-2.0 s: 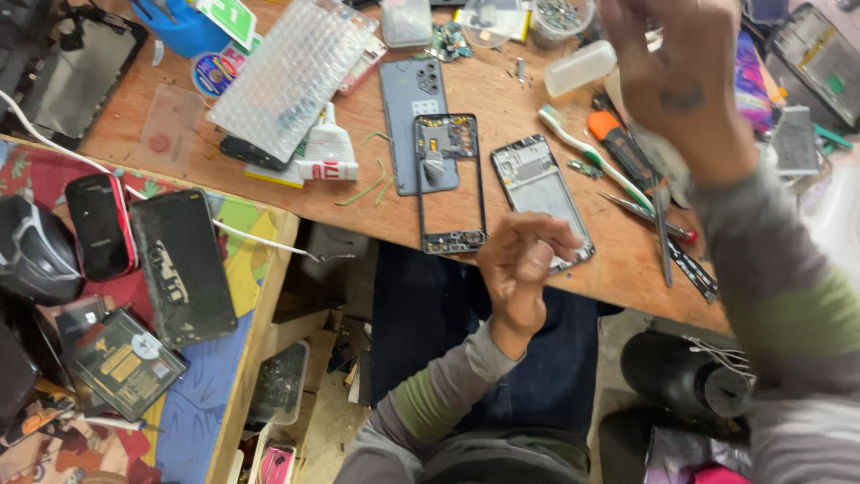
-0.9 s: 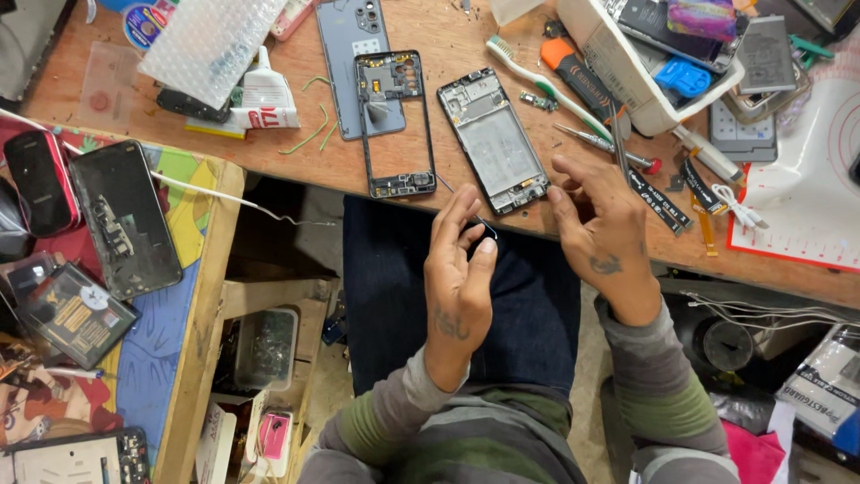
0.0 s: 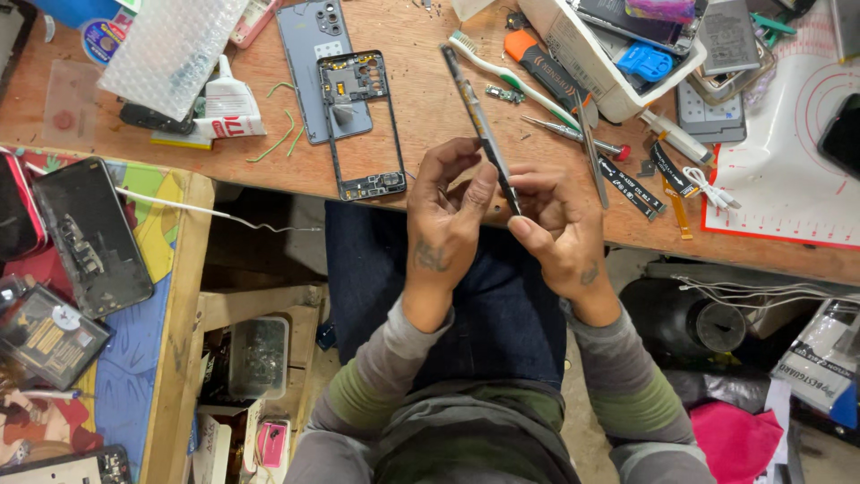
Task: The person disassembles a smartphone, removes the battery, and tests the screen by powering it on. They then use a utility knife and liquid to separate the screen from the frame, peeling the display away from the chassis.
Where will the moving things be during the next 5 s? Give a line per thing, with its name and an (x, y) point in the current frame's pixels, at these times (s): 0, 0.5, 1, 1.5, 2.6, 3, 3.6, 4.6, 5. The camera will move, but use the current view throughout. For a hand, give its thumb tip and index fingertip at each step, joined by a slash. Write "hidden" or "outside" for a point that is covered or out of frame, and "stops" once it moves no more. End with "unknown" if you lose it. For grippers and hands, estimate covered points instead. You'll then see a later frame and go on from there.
phone screen assembly with cracked black glass: (481, 129) (475, 148) (464, 136) (476, 150) (484, 158) (483, 159) (479, 159) (491, 166) (492, 168)
orange and black opener knife: (547, 71) (547, 71) (539, 68) (548, 48) (626, 90) (623, 86) (617, 89) (623, 82) (620, 71)
left hand: (489, 171)/(474, 138) (485, 177)/(448, 105) (501, 171)/(432, 104) (500, 183)/(433, 101) (496, 199)/(449, 93) (496, 199)/(449, 95) (490, 197)/(441, 101) (492, 203)/(458, 111) (493, 200)/(456, 110)
right hand: (514, 222)/(515, 182) (514, 222)/(513, 176) (564, 99)/(562, 93) (574, 60)/(572, 52) (576, 94)/(561, 84) (572, 87)/(557, 79) (563, 92)/(554, 88) (544, 100)/(553, 88) (540, 95)/(548, 87)

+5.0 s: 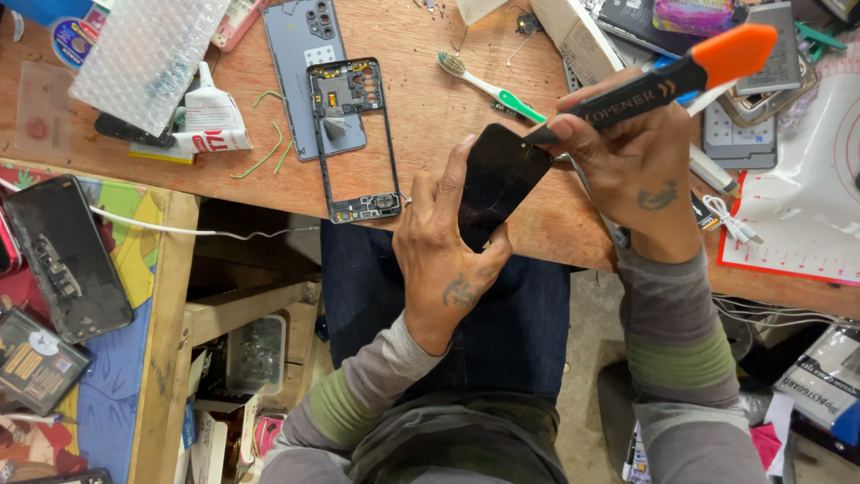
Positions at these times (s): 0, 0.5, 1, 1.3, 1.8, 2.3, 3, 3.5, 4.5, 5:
phone screen assembly with cracked black glass: (499, 186) (501, 193) (501, 202) (499, 203) (499, 204) (501, 207) (494, 196) (484, 193) (495, 199) (496, 203)
orange and black opener knife: (649, 90) (641, 77) (616, 76) (619, 80) (624, 85) (626, 84) (629, 157) (577, 194) (602, 72) (607, 78)
left hand: (498, 228)/(461, 133) (502, 243)/(470, 143) (493, 249)/(479, 149) (491, 249)/(479, 150) (491, 251)/(476, 151) (493, 253)/(481, 152) (496, 241)/(464, 147) (492, 236)/(453, 150) (495, 247)/(461, 153) (492, 249)/(470, 151)
right hand: (556, 121)/(567, 109) (557, 127)/(558, 114) (551, 138)/(551, 125) (556, 141)/(554, 127) (557, 142)/(552, 128) (560, 146)/(557, 131) (544, 153)/(563, 142) (517, 159)/(541, 147) (541, 126)/(541, 121) (546, 141)/(536, 135)

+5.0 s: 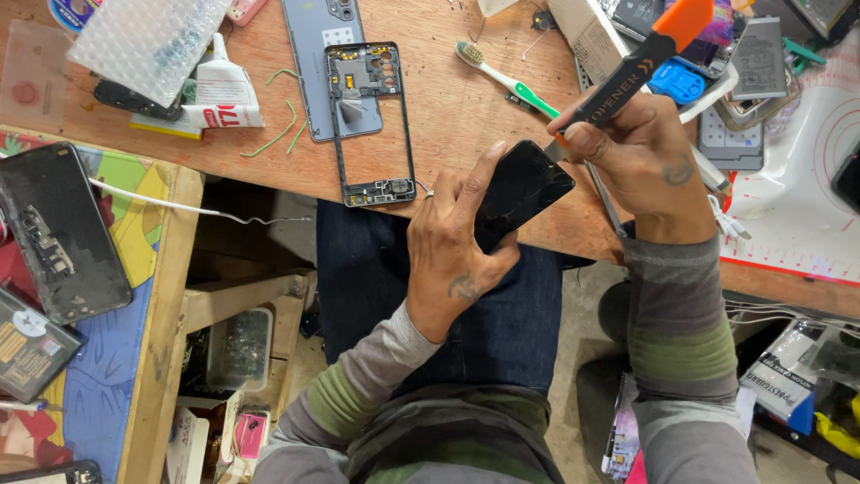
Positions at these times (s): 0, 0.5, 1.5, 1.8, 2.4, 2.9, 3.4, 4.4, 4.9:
phone screen assembly with cracked black glass: (516, 194) (517, 195) (515, 187) (506, 175) (484, 162) (484, 166) (488, 161) stops
orange and black opener knife: (632, 75) (638, 79) (590, 54) (554, 33) (480, 7) (480, 21) (493, 33) (510, 37) (511, 38)
translucent squeeze bottle with needle tip: (497, 5) (497, 5) (497, 5) (497, 5) outside (652, 72) (620, 174) (617, 165) (636, 172)
left hand: (506, 241)/(496, 140) (508, 242)/(500, 142) (512, 233)/(491, 132) (516, 224)/(466, 125) (508, 202)/(438, 118) (509, 200)/(438, 121) (508, 202)/(445, 120) (512, 209)/(453, 121) (511, 207)/(455, 121)
right hand: (570, 134)/(556, 129) (564, 134)/(558, 129) (558, 109)/(590, 51) (639, 34)/(653, 18) outside (625, 106)/(651, 78) (619, 204)/(641, 143) (618, 190)/(616, 132) (637, 200)/(638, 138)

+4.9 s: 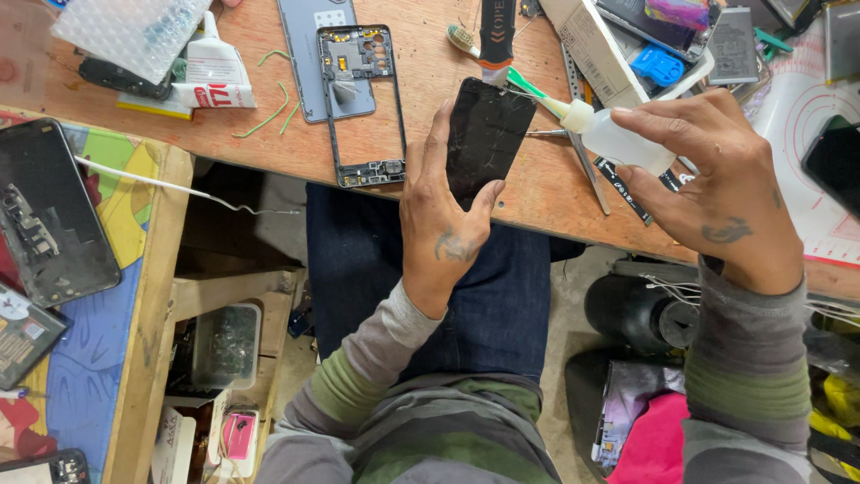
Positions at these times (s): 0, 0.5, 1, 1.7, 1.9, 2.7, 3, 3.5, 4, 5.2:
phone screen assembly with cracked black glass: (484, 141) (483, 142) (483, 141) (487, 142) (486, 142) (482, 147) (497, 160) (537, 179) (538, 181) (534, 169)
orange and black opener knife: (497, 16) (497, 19) (497, 20) (499, 22) (499, 23) (491, 8) (549, 19) (690, 69) (691, 75) (703, 147)
translucent squeeze bottle with needle tip: (621, 138) (628, 140) (637, 150) (644, 158) (651, 129) (527, 2) (514, 7) stops
left hand: (501, 186)/(445, 98) (501, 186)/(447, 100) (501, 186)/(447, 98) (502, 186)/(447, 98) (501, 183)/(446, 97) (511, 189)/(437, 98) (502, 202)/(459, 107) (518, 224)/(540, 113) (518, 224)/(548, 116) (539, 212)/(581, 116)
right hand: (621, 172)/(621, 109) (629, 172)/(625, 114) (642, 182)/(642, 124) (646, 191)/(648, 136) (638, 161)/(679, 89) (496, 26)/(534, 8) (589, 15)/(582, 31) (619, 109)/(617, 107) (624, 122)/(619, 120) (632, 167)/(647, 138)

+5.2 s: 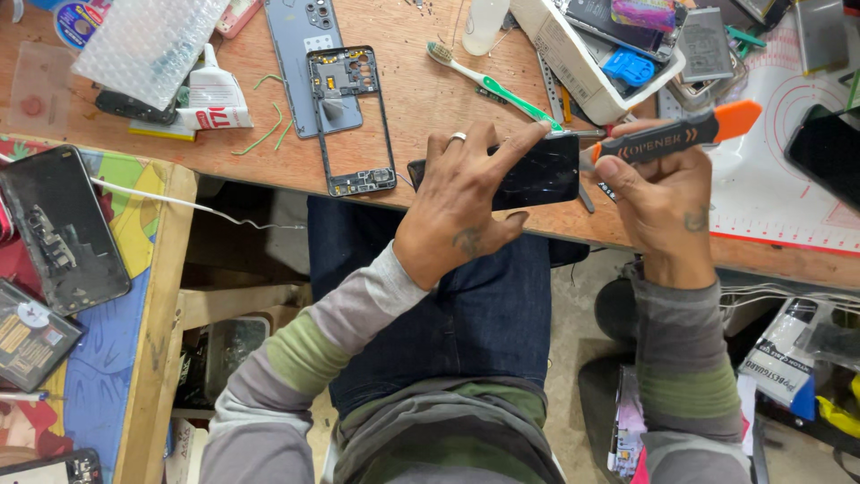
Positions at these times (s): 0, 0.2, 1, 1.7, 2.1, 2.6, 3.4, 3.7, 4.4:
phone screen assembly with cracked black glass: (505, 172) (503, 176) (493, 185) (491, 191) (490, 188) (495, 189) (490, 193) (491, 197) (484, 182)
orange and black opener knife: (669, 138) (651, 157) (652, 185) (672, 188) (674, 188) (648, 169) (640, 156) (644, 179) (632, 106)
left hand: (516, 213)/(541, 118) (515, 212)/(542, 126) (504, 217)/(540, 155) (502, 219)/(534, 170) (502, 218)/(534, 168) (508, 217)/(533, 165) (500, 223)/(532, 163) (506, 224)/(537, 171) (500, 206)/(504, 149)
right hand: (602, 164)/(616, 134) (589, 171)/(602, 151) (581, 196)/(592, 178) (597, 185)/(622, 170) (598, 183)/(624, 175) (580, 182)/(597, 166) (566, 186)/(573, 164) (569, 198)/(574, 176) (583, 157)/(628, 81)

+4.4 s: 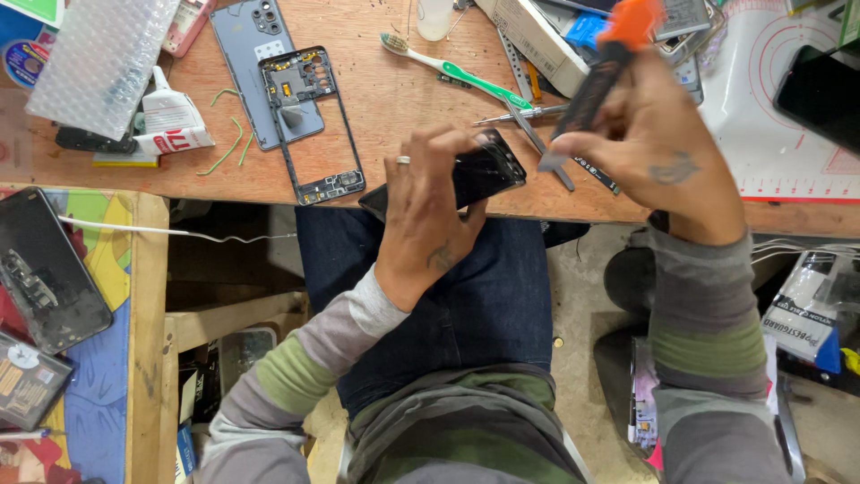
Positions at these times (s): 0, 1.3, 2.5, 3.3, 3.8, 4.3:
phone screen assembly with cracked black glass: (454, 177) (427, 200) (434, 205) (433, 203) (435, 187) (441, 178)
orange and black opener knife: (601, 81) (471, 146) stops
translucent squeeze bottle with needle tip: (434, 15) (555, 126) (558, 171) (560, 168) (488, 29) (464, 22)
left hand: (476, 200)/(468, 142) (457, 208)/(396, 179) (458, 210)/(430, 183) (453, 211)/(425, 176) (455, 206)/(414, 155) (470, 195)/(406, 147)
right hand: (554, 140)/(593, 54) (540, 153)/(564, 83) (563, 198)/(540, 144) (557, 199)/(547, 136) (477, 41)/outside (466, 37)/outside

